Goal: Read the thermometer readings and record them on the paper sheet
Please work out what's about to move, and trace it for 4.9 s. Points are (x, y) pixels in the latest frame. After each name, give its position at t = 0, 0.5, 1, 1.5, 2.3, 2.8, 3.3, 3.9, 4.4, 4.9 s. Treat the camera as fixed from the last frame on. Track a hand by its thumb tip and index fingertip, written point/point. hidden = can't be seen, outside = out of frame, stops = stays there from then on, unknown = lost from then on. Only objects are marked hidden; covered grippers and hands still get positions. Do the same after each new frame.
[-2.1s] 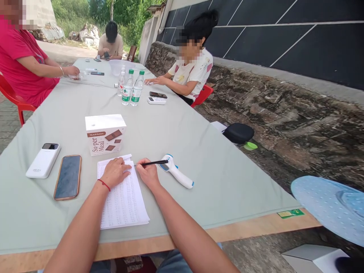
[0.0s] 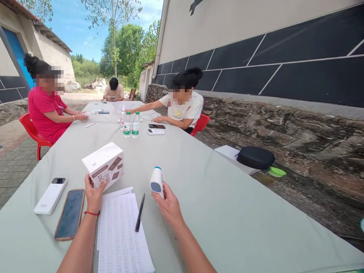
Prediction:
white Super Meal box: hidden (119, 173) (119, 173) (120, 174) (114, 169) (105, 166) (107, 166) (112, 170) stops
white and blue infrared thermometer: (158, 183) (132, 198) (132, 199) (133, 199) (140, 197) (148, 201) (157, 186) (171, 201) stops
black pen: (140, 212) (140, 212) (140, 212) (140, 212) (140, 212) (140, 212) (140, 212) (144, 216) (160, 200) (157, 201)
right hand: (154, 193)/(153, 188) (128, 203)/(129, 211) (127, 203)/(128, 209) (127, 203)/(128, 210) (137, 204)/(133, 209) (146, 211)/(138, 216) (153, 194)/(155, 188) (151, 205)/(142, 206) (148, 200)/(152, 200) (143, 201)/(144, 203)

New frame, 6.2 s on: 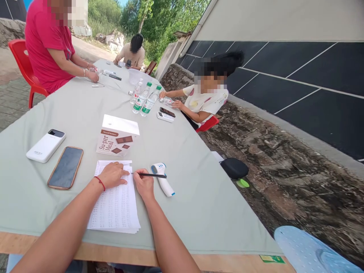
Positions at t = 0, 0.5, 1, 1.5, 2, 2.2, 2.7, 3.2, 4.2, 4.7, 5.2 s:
white Super Meal box: (118, 136) (118, 136) (118, 136) (118, 136) (118, 136) (114, 134) (117, 131) (129, 142) (129, 142) (113, 128) (116, 131)
white and blue infrared thermometer: (163, 180) (163, 180) (163, 180) (163, 180) (163, 180) (163, 180) (155, 165) (147, 157) (148, 156) (173, 166) (157, 155)
black pen: (150, 175) (152, 175) (151, 175) (150, 175) (140, 181) (134, 181) stops
left hand: (126, 182)/(128, 177) (126, 182)/(128, 176) (126, 182)/(128, 177) (127, 182)/(127, 177) (105, 150)/(105, 152) (99, 144)/(91, 132) (106, 141)/(99, 133) (117, 148)/(111, 143) (116, 148)/(111, 141) (105, 139)/(99, 134) unknown
right hand: (135, 173)/(136, 175) (136, 173)/(136, 174) (136, 174)/(136, 175) (136, 173)/(136, 175) (139, 173)/(133, 164) (141, 174)/(130, 164) (148, 172)/(150, 169) (135, 165)/(130, 165) (137, 164)/(131, 165) (158, 178)/(144, 170) (151, 166)/(152, 156)

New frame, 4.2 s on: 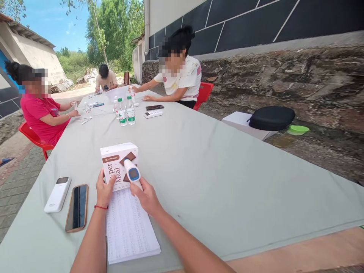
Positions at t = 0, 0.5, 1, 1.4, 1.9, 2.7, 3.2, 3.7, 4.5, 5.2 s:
white Super Meal box: (119, 165) (102, 160) (105, 162) (108, 163) stops
white and blue infrared thermometer: (133, 174) (138, 182) (145, 168) (162, 172) (166, 178) stops
black pen: (145, 198) (145, 198) (145, 198) (145, 198) (154, 197) (163, 186) (158, 187) stops
left hand: (114, 174)/(110, 169) (101, 171)/(97, 168) unknown
right hand: (131, 184)/(130, 185) (137, 195)/(131, 190) (146, 180)/(147, 167) (163, 180)/(164, 172) (153, 188)/(148, 181) (146, 187)/(147, 185) (145, 191)/(146, 192) stops

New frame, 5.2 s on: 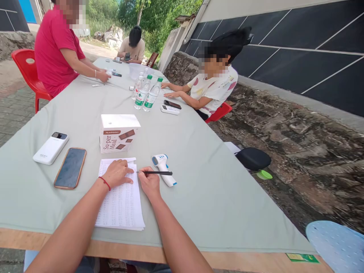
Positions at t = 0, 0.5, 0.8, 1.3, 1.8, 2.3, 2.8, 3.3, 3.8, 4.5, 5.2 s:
white Super Meal box: (119, 133) (119, 133) (119, 133) (119, 133) (116, 131) (140, 148) (139, 146) (139, 147) (138, 147) (102, 127) (108, 130)
white and blue infrared thermometer: (164, 168) (164, 168) (164, 168) (164, 168) (160, 161) (168, 160) (162, 158) (159, 159) (161, 159) (164, 172) (164, 160)
black pen: (155, 172) (157, 172) (156, 172) (146, 179) (147, 182) stops
left hand: (133, 182)/(133, 175) (133, 182)/(133, 175) (133, 182)/(133, 175) (109, 146)/(103, 147) (110, 146)/(98, 132) (125, 154)/(119, 145) (127, 154)/(121, 145) (129, 155)/(122, 145) (129, 154)/(123, 147) (98, 137)/(91, 133) (102, 140)/(98, 134)
right hand: (141, 173)/(140, 173) (141, 173)/(141, 174) (141, 173)/(141, 174) (146, 172)/(140, 163) (156, 169)/(160, 166) (152, 173)/(148, 171) (151, 163)/(144, 167) (149, 164)/(143, 169) (151, 164)/(143, 170) (155, 189)/(141, 173) (156, 167)/(158, 162)

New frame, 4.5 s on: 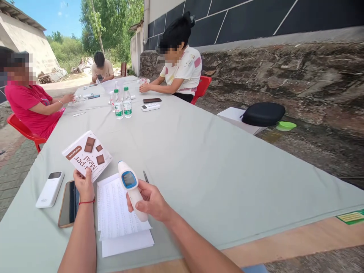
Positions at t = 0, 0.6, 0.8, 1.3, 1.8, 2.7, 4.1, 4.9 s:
white Super Meal box: (88, 157) (97, 157) (100, 156) (104, 158) stops
white and blue infrared thermometer: (132, 189) (153, 166) (157, 168) (161, 175) stops
black pen: (146, 177) (146, 177) (146, 177) (146, 177) (135, 188) (142, 184) (144, 185) (145, 184)
left hand: (88, 167)/(83, 166) (94, 168)/(90, 163) (97, 169)/(91, 166) (138, 198)/(134, 180) (139, 206)/(131, 180) (133, 201)/(132, 191) stops
right hand: (136, 206)/(128, 191) (151, 174)/(154, 168) (157, 175)/(160, 168) (146, 184)/(148, 177) (144, 177)/(141, 171) (136, 185)/(135, 185) stops

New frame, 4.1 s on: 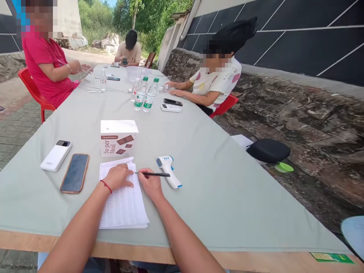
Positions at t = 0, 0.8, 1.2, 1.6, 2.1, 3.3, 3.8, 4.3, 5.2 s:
white Super Meal box: (118, 139) (118, 139) (118, 139) (118, 139) (118, 139) (118, 139) hidden hidden (131, 148)
white and blue infrared thermometer: (168, 171) (168, 171) (168, 171) (168, 171) (168, 171) (168, 171) (164, 162) (153, 157) (155, 160)
black pen: (153, 174) (153, 173) (154, 173) (154, 173) (154, 173) (149, 179) (172, 182) stops
left hand: (132, 186)/(133, 177) (132, 186)/(133, 176) (132, 186)/(133, 176) (132, 186)/(133, 176) (132, 186)/(133, 175) (123, 163)/(120, 164) unknown
right hand: (139, 173)/(138, 175) (141, 173)/(139, 174) (141, 173)/(140, 174) (140, 173)/(139, 174) (141, 173)/(140, 174) (146, 172)/(139, 164) (158, 169)/(166, 162) (146, 165)/(149, 156) (148, 166)/(143, 171)

